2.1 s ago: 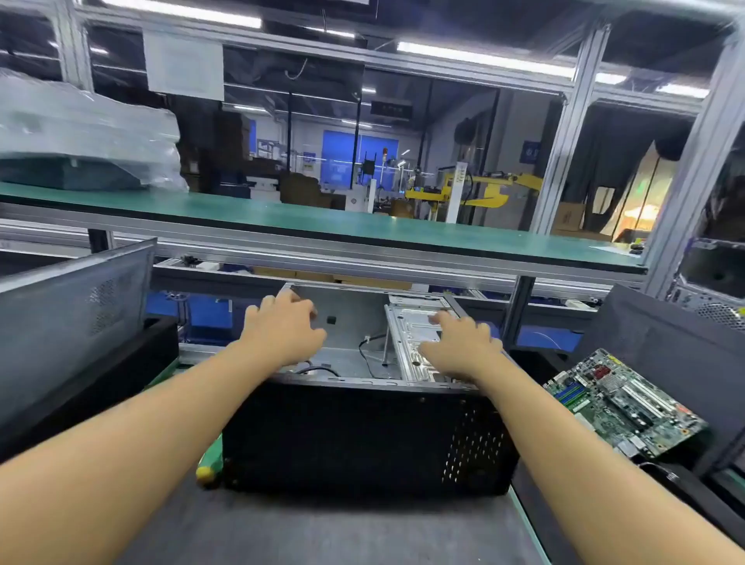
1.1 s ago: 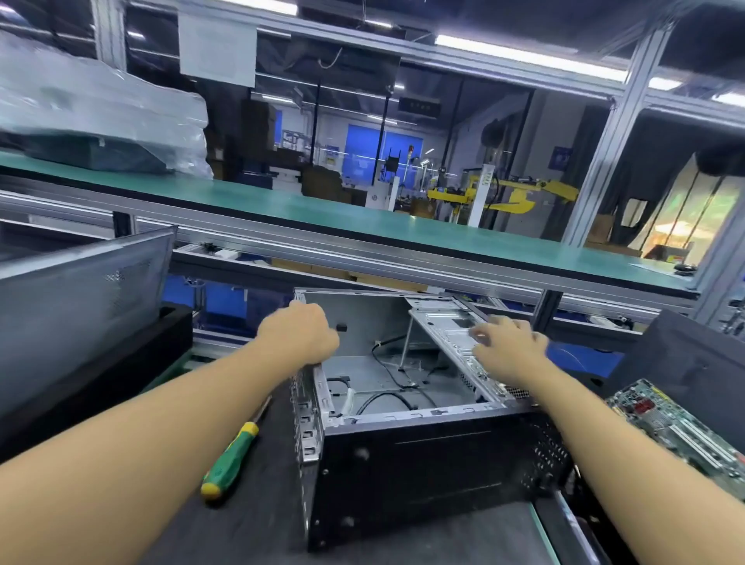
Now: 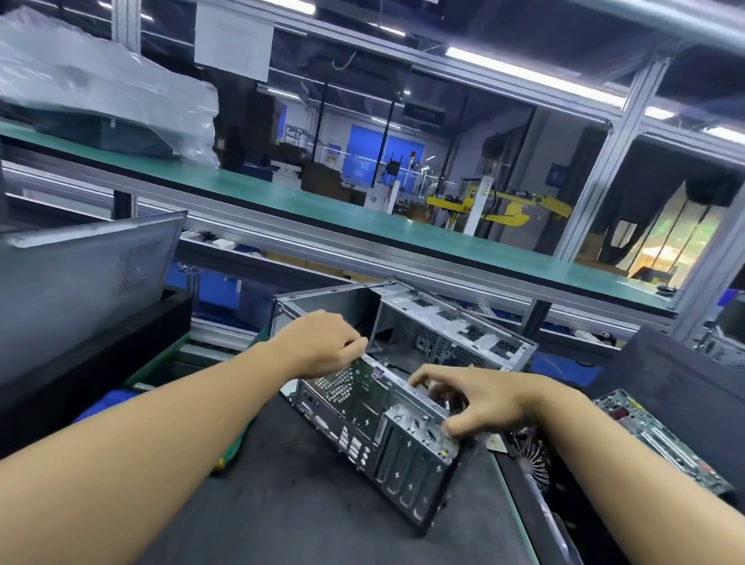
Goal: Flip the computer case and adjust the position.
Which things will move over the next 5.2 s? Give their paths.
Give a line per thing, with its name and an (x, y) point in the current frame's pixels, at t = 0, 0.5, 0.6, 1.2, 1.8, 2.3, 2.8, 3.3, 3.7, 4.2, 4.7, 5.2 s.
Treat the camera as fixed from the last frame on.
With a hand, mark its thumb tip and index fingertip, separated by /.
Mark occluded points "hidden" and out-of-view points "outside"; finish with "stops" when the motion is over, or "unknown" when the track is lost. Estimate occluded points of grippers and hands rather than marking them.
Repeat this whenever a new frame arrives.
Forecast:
open black computer case: (398, 384) (394, 390) (385, 391) (378, 401) (394, 394) (403, 380) (399, 380) (392, 379) (402, 379) (410, 392) (408, 396) (407, 383)
green and yellow screwdriver: (229, 452) (229, 452) (229, 452) (222, 442) (211, 379) (241, 373) (222, 400) (226, 423) (248, 429) stops
left hand: (361, 335)/(333, 350) (333, 356)/(325, 346) (333, 363)/(318, 350) (241, 427)/(218, 426) (263, 317)/(239, 356) (299, 333)/(293, 359) (269, 373)/(252, 382) (248, 399)/(248, 404) (272, 407)/(251, 397) (269, 469)/(289, 376) (286, 443)/(293, 419) (279, 388)/(282, 368)
right hand: (441, 430)/(404, 388) (376, 420)/(402, 396) (382, 425)/(406, 402) (387, 426)/(415, 408) (460, 441)/(464, 419) (249, 376)/(289, 361) (330, 393)/(376, 390) (348, 404)/(395, 393) (333, 394)/(379, 396) (301, 396)/(333, 365) (410, 435)/(449, 413) (405, 393)/(449, 382)

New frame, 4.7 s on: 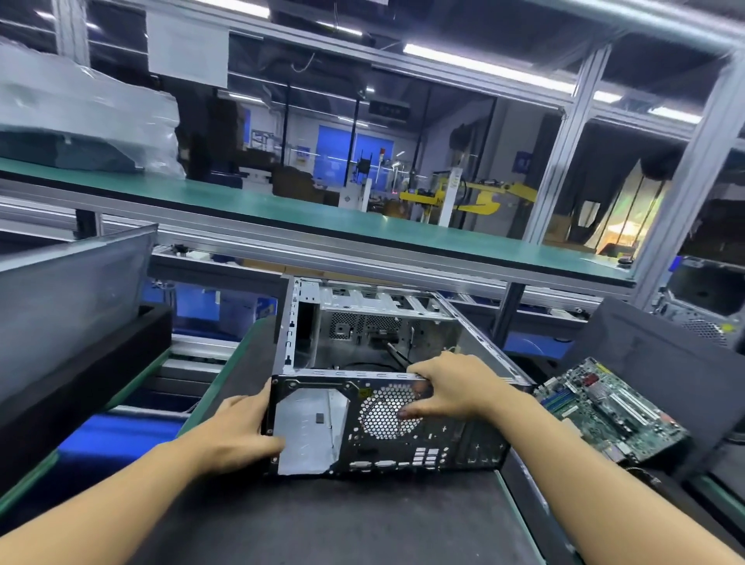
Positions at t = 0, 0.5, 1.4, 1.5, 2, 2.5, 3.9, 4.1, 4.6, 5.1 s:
open black computer case: (391, 382) (389, 370) (360, 315) (363, 303) (364, 248) (373, 235) (393, 291) (394, 289) (396, 290) (387, 281)
left hand: (278, 440)/(283, 417) (266, 389)/(268, 369) (307, 305)/(290, 305) (320, 303)/(280, 291) (399, 374)/(319, 306) (373, 311)/(312, 247) (319, 232)/(324, 225) (323, 241)/(315, 223) (315, 305)/(308, 302) (300, 293)/(292, 303)
right hand: (395, 417)/(430, 394) (386, 378)/(428, 364) (340, 291)/(371, 289) (341, 276)/(375, 270) (345, 215)/(380, 226) (361, 182)/(367, 191) (398, 188)/(411, 191) (401, 184)/(414, 198) (481, 283)/(504, 299) (459, 342)/(474, 311)

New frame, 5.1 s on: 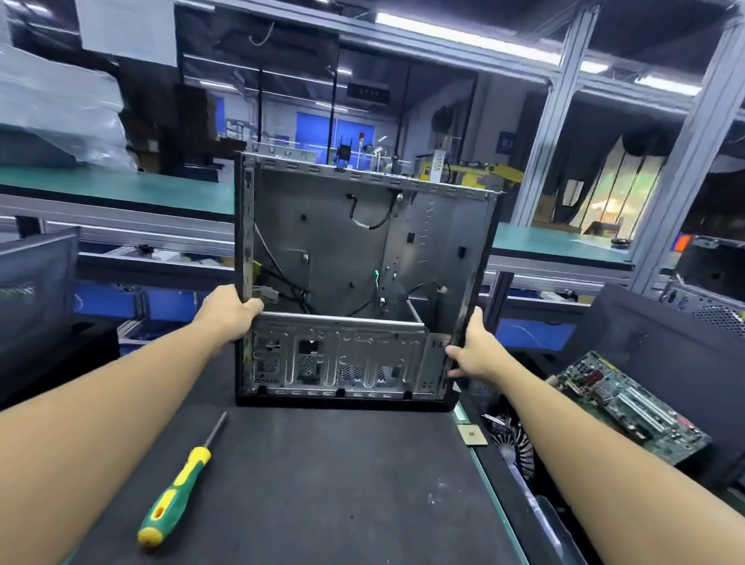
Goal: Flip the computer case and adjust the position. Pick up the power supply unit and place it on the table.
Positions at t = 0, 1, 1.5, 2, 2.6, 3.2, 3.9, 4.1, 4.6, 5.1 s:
open black computer case: (359, 283) (344, 268) stops
green and yellow screwdriver: (182, 487) (182, 487) (195, 487) (357, 420) (374, 423) (381, 426) stops
grey power supply unit: (484, 371) (484, 371) (484, 371) (484, 371) (484, 371) (484, 371) (472, 356) (468, 352) (481, 351) (499, 357)
left hand: (256, 301)/(247, 315) (255, 339)/(219, 344) (231, 465)/(208, 456) (331, 407)/(339, 411) (323, 430)/(328, 427) (384, 413)/(385, 387) (453, 395)/(445, 384) (452, 392)/(445, 385) (449, 385)/(443, 381) (430, 330)/(427, 345)
right hand: (449, 348)/(465, 309) (412, 341)/(443, 330) (315, 441)/(318, 427) (355, 451)/(351, 419) (383, 438)/(382, 413) (410, 409)/(419, 399) (460, 365)/(497, 353) (450, 362)/(490, 346) (471, 354)/(494, 331) (521, 334)/(538, 337)

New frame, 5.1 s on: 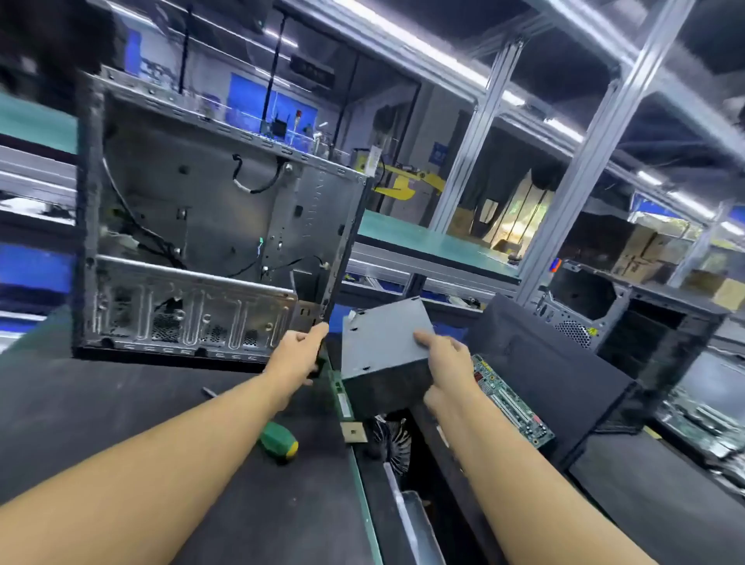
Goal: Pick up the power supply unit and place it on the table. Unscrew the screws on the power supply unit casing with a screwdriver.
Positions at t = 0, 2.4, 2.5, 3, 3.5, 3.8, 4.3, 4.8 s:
green and yellow screwdriver: (268, 433) (268, 433) (268, 433) hidden hidden hidden (269, 430) (322, 416)
grey power supply unit: (388, 355) (87, 479) (72, 469) (162, 459) (164, 467) (134, 472) (98, 524) (167, 530)
left hand: (324, 323)/(320, 339) (70, 341)/(88, 338) (109, 339)/(108, 321) (129, 363)/(162, 374) (101, 407)/(125, 441) (68, 413)/(87, 417) (92, 405)/(86, 444) (195, 416)/(190, 447)
right hand: (412, 334)/(428, 339) (175, 463)/(144, 467) (154, 469)/(142, 457) (241, 388)/(192, 404) (222, 459)/(180, 464) (206, 477)/(169, 463) (261, 442)/(271, 417) (326, 413)/(328, 415)

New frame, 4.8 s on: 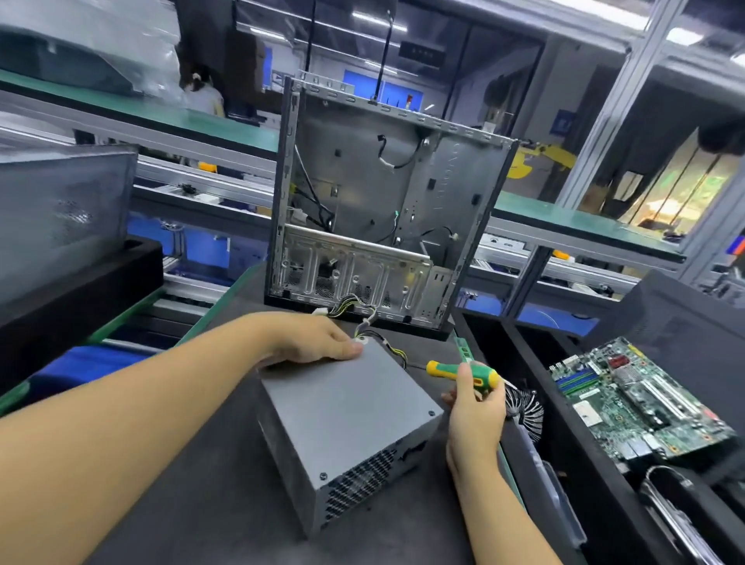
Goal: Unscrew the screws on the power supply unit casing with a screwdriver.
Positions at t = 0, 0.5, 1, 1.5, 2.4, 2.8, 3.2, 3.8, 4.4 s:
green and yellow screwdriver: (454, 372) (445, 364) (458, 303) (476, 308) (455, 384) (445, 383) (455, 390) (443, 263) (412, 272)
grey power supply unit: (345, 431) (355, 413) (336, 403) (312, 378) (302, 368) (284, 372) (310, 412) stops
left hand: (365, 346)/(359, 372) (382, 450)/(400, 345) (384, 427)/(384, 333) (334, 377)/(379, 306) (323, 372)/(384, 298) (302, 377)/(373, 305) (338, 447)/(381, 357) (383, 341)/(374, 346) (358, 334)/(373, 339)
right hand: (465, 364)/(467, 366) (447, 355)/(456, 351) (461, 273)/(470, 281) (486, 277)/(494, 283) (425, 351)/(428, 339) (418, 369)/(426, 358) (440, 368)/(445, 362) (442, 208)/(453, 216) (408, 226)/(415, 234)

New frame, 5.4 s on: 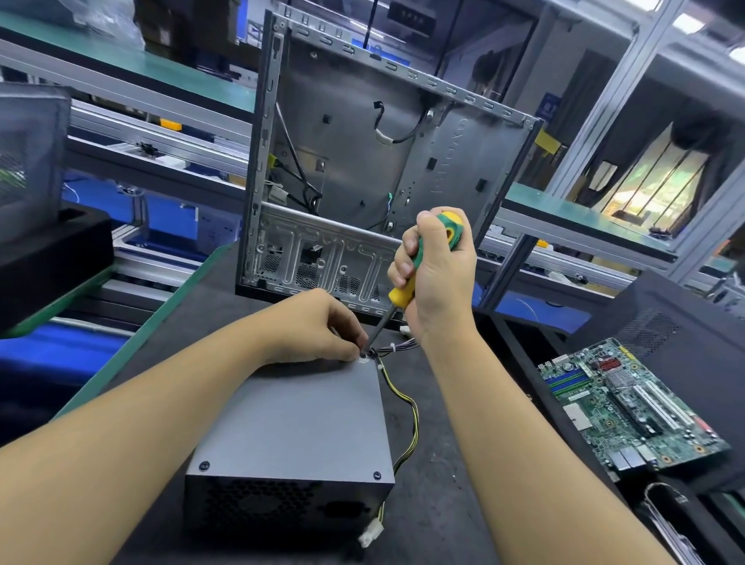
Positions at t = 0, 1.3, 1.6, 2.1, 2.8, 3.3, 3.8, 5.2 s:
green and yellow screwdriver: (414, 273) (384, 265) (387, 263) (379, 266) (385, 264) (385, 267) (385, 265) (392, 274)
right hand: (413, 218)/(422, 227) (354, 217)/(393, 211) (379, 222)/(381, 178) (365, 219)/(373, 189) (368, 226)/(385, 195) (360, 211)/(382, 208) (377, 222)/(401, 215) (383, 201)/(395, 211)

